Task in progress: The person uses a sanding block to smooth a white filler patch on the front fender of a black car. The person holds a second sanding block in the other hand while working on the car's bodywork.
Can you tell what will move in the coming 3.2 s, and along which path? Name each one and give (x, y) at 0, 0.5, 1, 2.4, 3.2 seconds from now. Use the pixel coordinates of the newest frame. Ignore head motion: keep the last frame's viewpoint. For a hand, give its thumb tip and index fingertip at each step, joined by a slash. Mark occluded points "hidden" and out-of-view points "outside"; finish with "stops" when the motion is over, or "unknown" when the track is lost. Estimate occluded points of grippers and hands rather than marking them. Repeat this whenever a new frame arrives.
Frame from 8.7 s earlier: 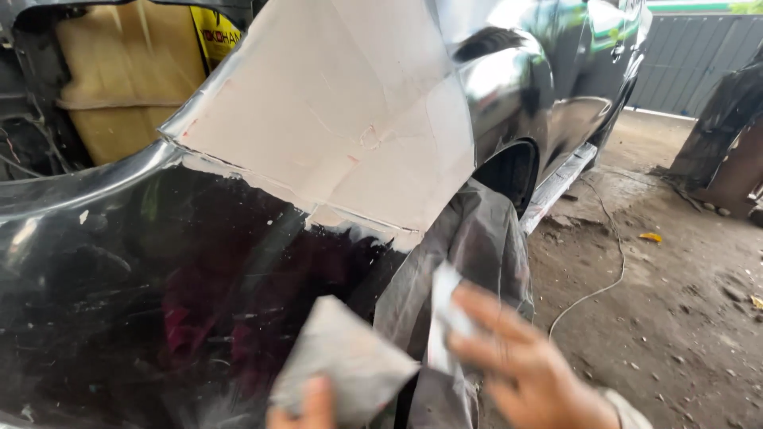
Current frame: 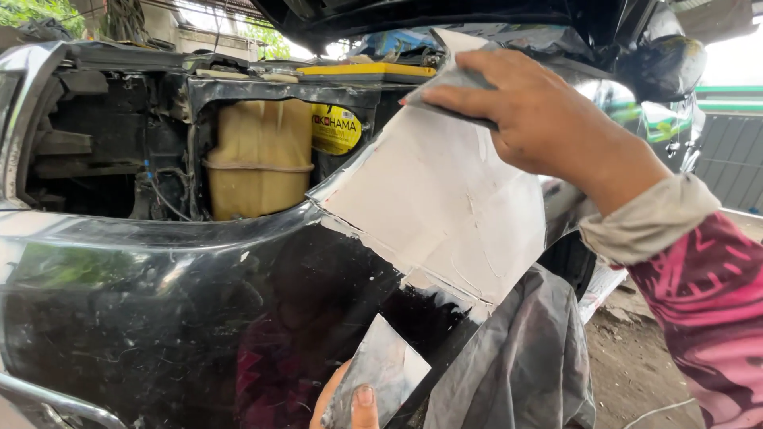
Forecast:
gray metal putty spreader: (451, 93) (465, 130) (508, 208) (456, 104) (501, 190)
right hand: (503, 120)/(431, 97) (503, 162)/(430, 130) (547, 239)/(469, 205) (495, 131)/(429, 105) (537, 224)/(466, 193)

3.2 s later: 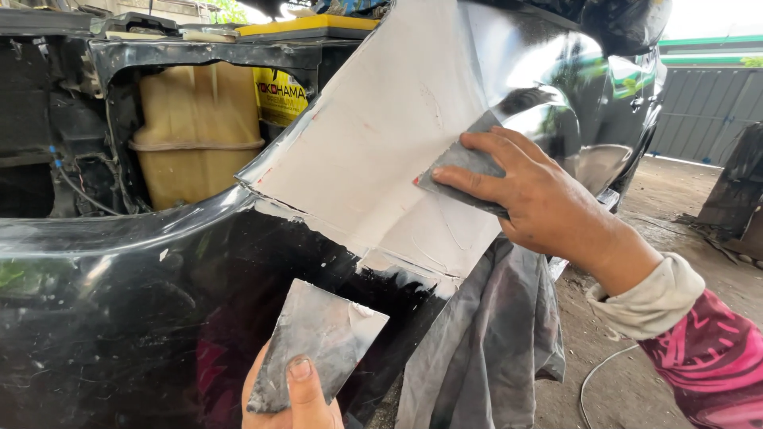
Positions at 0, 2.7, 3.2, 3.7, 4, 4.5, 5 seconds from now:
gray metal putty spreader: (470, 167) (511, 238) (479, 350) (360, 78) (367, 133) (437, 210) (483, 233)
filler-smeared metal putty spreader: (317, 346) hidden (389, 376) (272, 395) (259, 405) (281, 400) (307, 379)
right hand: (506, 203)/(433, 171) (529, 274)/(489, 252) (524, 412)/(479, 366) (409, 130)/(324, 92) (417, 171)/(327, 142) (483, 253)/(395, 223) (511, 275)/(451, 259)

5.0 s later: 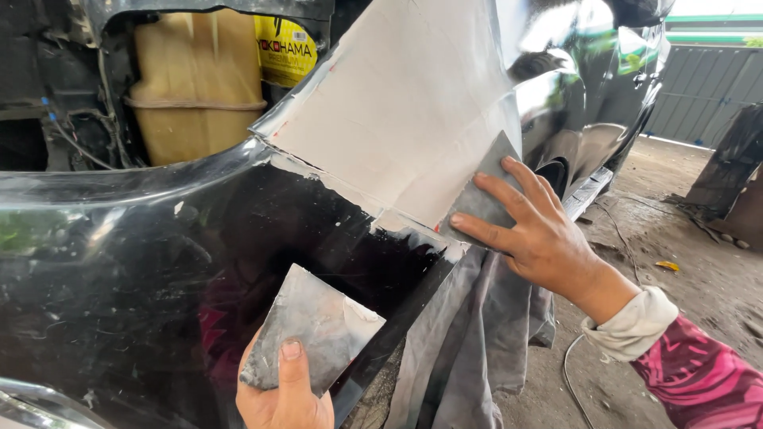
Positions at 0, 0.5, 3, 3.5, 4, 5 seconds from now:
gray metal putty spreader: (486, 194) (522, 209) (504, 314) (491, 20) (458, 11) (354, 96)
filler-smeared metal putty spreader: (310, 331) (345, 314) (399, 340) (350, 338) (296, 337) (289, 365)
left hand: (294, 339)/(287, 307) (333, 321)/(323, 293) (387, 360)/(376, 332) unknown
right hand: (510, 237)/(454, 219) (541, 249)/(502, 235) (548, 346)/(496, 321) (521, 45)/(488, 2) (494, 53)/(417, 20) (401, 144)/(310, 117)

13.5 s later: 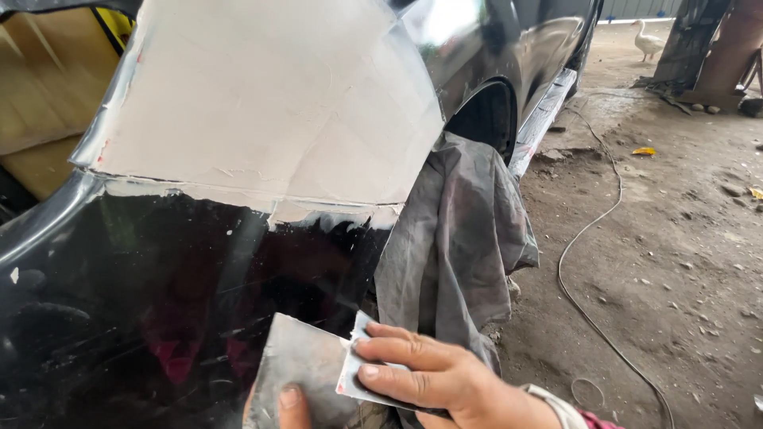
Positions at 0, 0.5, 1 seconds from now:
gray metal putty spreader: (367, 363) (400, 373) (491, 276)
filler-smeared metal putty spreader: hidden (354, 389) (287, 414)
right hand: (417, 389)/(375, 351) (420, 418)/(382, 399) (507, 314)/(493, 262)

